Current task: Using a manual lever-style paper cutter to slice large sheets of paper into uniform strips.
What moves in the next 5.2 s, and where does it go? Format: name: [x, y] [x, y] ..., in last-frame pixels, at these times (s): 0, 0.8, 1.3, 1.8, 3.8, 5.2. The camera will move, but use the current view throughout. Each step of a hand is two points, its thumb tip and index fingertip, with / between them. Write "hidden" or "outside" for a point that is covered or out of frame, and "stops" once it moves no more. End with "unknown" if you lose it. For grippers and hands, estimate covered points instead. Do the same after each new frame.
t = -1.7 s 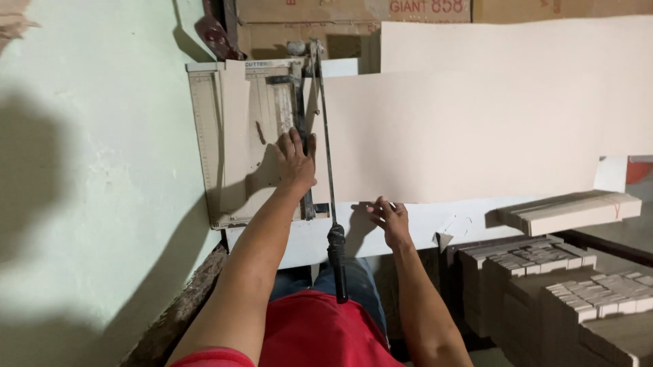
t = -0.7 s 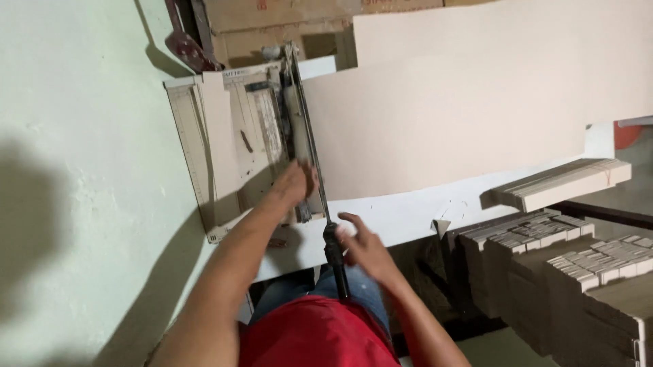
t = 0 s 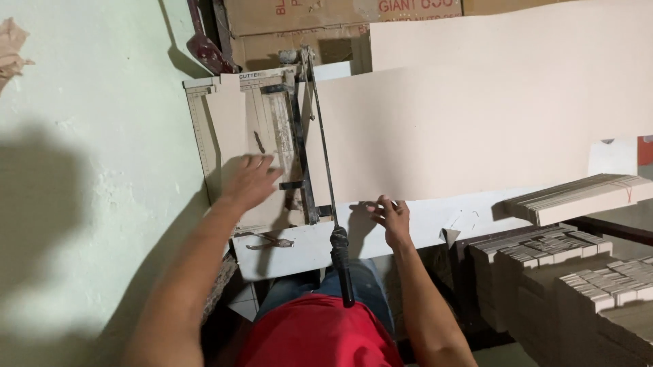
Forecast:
paper cutter blade lever with black handle: [333, 206] [329, 186] [327, 193] [334, 206] [334, 206] [329, 199]
beige paper strip: hidden [313, 137] [310, 139] [283, 141] [231, 153] hidden
beige paper strip: hidden hidden hidden hidden [272, 144] [236, 141]
left hand: [276, 188]/[280, 172] [315, 190]/[310, 145] [314, 188]/[309, 141] [311, 201]/[303, 202] [299, 210]/[297, 209] [313, 184]/[315, 147]
right hand: [382, 196]/[383, 198] [332, 248]/[343, 222] [327, 251]/[343, 222] [384, 205]/[388, 209] [400, 187]/[408, 196] [323, 258]/[343, 222]

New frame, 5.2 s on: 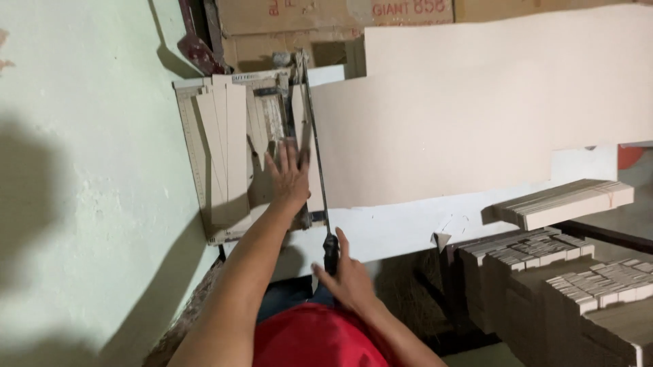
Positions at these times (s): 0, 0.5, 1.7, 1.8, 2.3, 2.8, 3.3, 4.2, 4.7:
large beige paper sheet: [434, 139] [441, 136] [423, 138] [425, 137] [431, 140] [437, 143] [411, 138] [419, 137] [424, 139]
beige paper strip: [305, 141] [253, 147] [228, 137] [228, 137] [228, 137] hidden hidden hidden hidden
beige paper strip: hidden hidden hidden hidden [312, 144] [229, 142] [227, 137] [227, 137] hidden
beige paper strip: hidden hidden hidden hidden hidden hidden hidden [309, 141] [235, 134]
left hand: [308, 188]/[310, 152] [281, 206]/[272, 207] [310, 190]/[297, 159] [309, 192]/[304, 146] [313, 185]/[314, 157] [249, 199]/[255, 198] [311, 190]/[304, 152] [324, 187]/[315, 149] [269, 198]/[267, 207]
right hand: [319, 264]/[339, 227] [397, 198]/[399, 205] [322, 242]/[340, 211] [310, 259]/[337, 221] [322, 251]/[340, 224] [401, 195]/[400, 204] [371, 195]/[368, 205] [321, 259]/[342, 227] [397, 195]/[395, 202]

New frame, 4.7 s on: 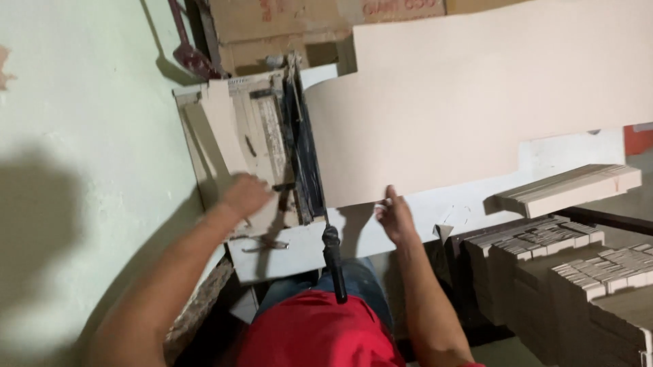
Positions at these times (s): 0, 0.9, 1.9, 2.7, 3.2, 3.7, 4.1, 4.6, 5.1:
large beige paper sheet: [414, 133] [393, 132] [406, 136] [501, 145] [533, 110] [440, 144] [430, 140] [397, 139] [389, 131]
beige paper strip: hidden hidden [240, 150] [223, 138] stops
left hand: [265, 198]/[264, 207] [307, 192]/[296, 154] [265, 214]/[266, 213] [242, 157]/[201, 137] [271, 214]/[248, 192] [268, 262]/[260, 247] [276, 257]/[273, 242] [290, 238]/[287, 224] [311, 188]/[300, 153]
right hand: [391, 189]/[390, 196] [319, 254]/[335, 221] [388, 231]/[387, 228] [609, 153]/[596, 145] [628, 53]/[608, 60] [429, 188]/[429, 194] [385, 198]/[389, 203] [353, 200]/[352, 205] [350, 194]/[346, 204]

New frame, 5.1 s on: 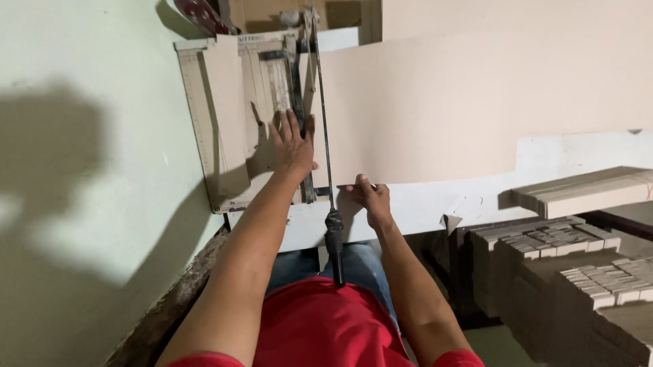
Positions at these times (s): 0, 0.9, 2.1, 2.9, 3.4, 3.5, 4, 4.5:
paper cutter blade lever with black handle: [331, 188] [328, 157] [330, 187] [330, 187] [329, 185] [326, 177] [329, 188] [330, 190]
large beige paper sheet: [410, 110] [416, 107] [424, 115] [404, 116] [403, 112] [404, 114] [412, 116] [417, 118]
beige paper strip: hidden [313, 113] [225, 111] [226, 108] [226, 108] [226, 108] [226, 108] hidden
beige paper strip: hidden hidden hidden hidden hidden hidden [314, 117] [228, 106]
left hand: [318, 164]/[310, 126] [310, 162]/[308, 116] [246, 158]/[214, 119] [305, 167]/[295, 128] [313, 171]/[308, 127] [312, 170]/[308, 127] [312, 172]/[319, 138] [255, 173]/[256, 170]
right hand: [359, 174]/[354, 184] [329, 228]/[339, 200] [335, 183]/[330, 171] [373, 181]/[373, 184] [319, 236]/[342, 207] [309, 253]/[337, 212] [315, 249]/[346, 210] [388, 175]/[393, 183]

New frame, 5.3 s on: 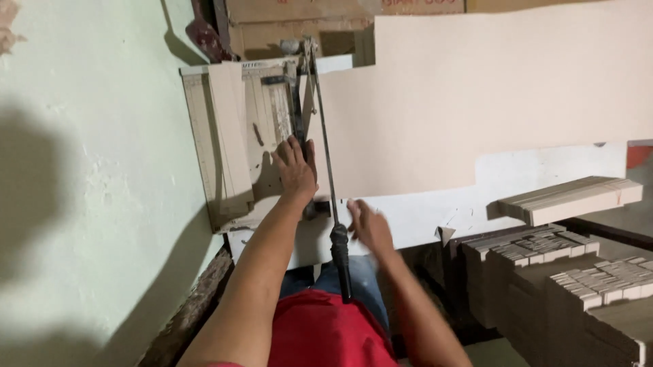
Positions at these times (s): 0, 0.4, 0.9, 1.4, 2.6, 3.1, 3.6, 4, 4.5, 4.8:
paper cutter blade lever with black handle: [334, 202] [329, 175] [331, 186] [330, 200] [328, 171] [333, 198] [333, 198] [333, 198] [328, 177] [334, 191]
large beige paper sheet: [392, 128] [402, 128] [402, 128] [401, 130] [394, 129] [394, 129] [380, 143] [381, 126] stops
beige paper strip: hidden [313, 128] [315, 129] [236, 126] [233, 125] [233, 125] hidden hidden hidden hidden
beige paper strip: hidden hidden hidden hidden [314, 131] [277, 142] [237, 125] stops
left hand: [319, 184]/[303, 149] [316, 185]/[310, 140] [316, 183]/[314, 144] [278, 193]/[280, 188] [314, 189]/[312, 144] [311, 201]/[303, 201] [279, 188]/[279, 173] [321, 184]/[310, 139] [318, 186]/[313, 139] [321, 183]/[321, 144]
right hand: [345, 203]/[348, 211] [331, 247]/[342, 216] [327, 253]/[344, 217] [392, 186]/[395, 193] [334, 246]/[341, 217] [375, 204]/[375, 208] [376, 200]/[376, 208] [366, 191]/[359, 206] [333, 247]/[344, 215] [330, 255]/[348, 218]

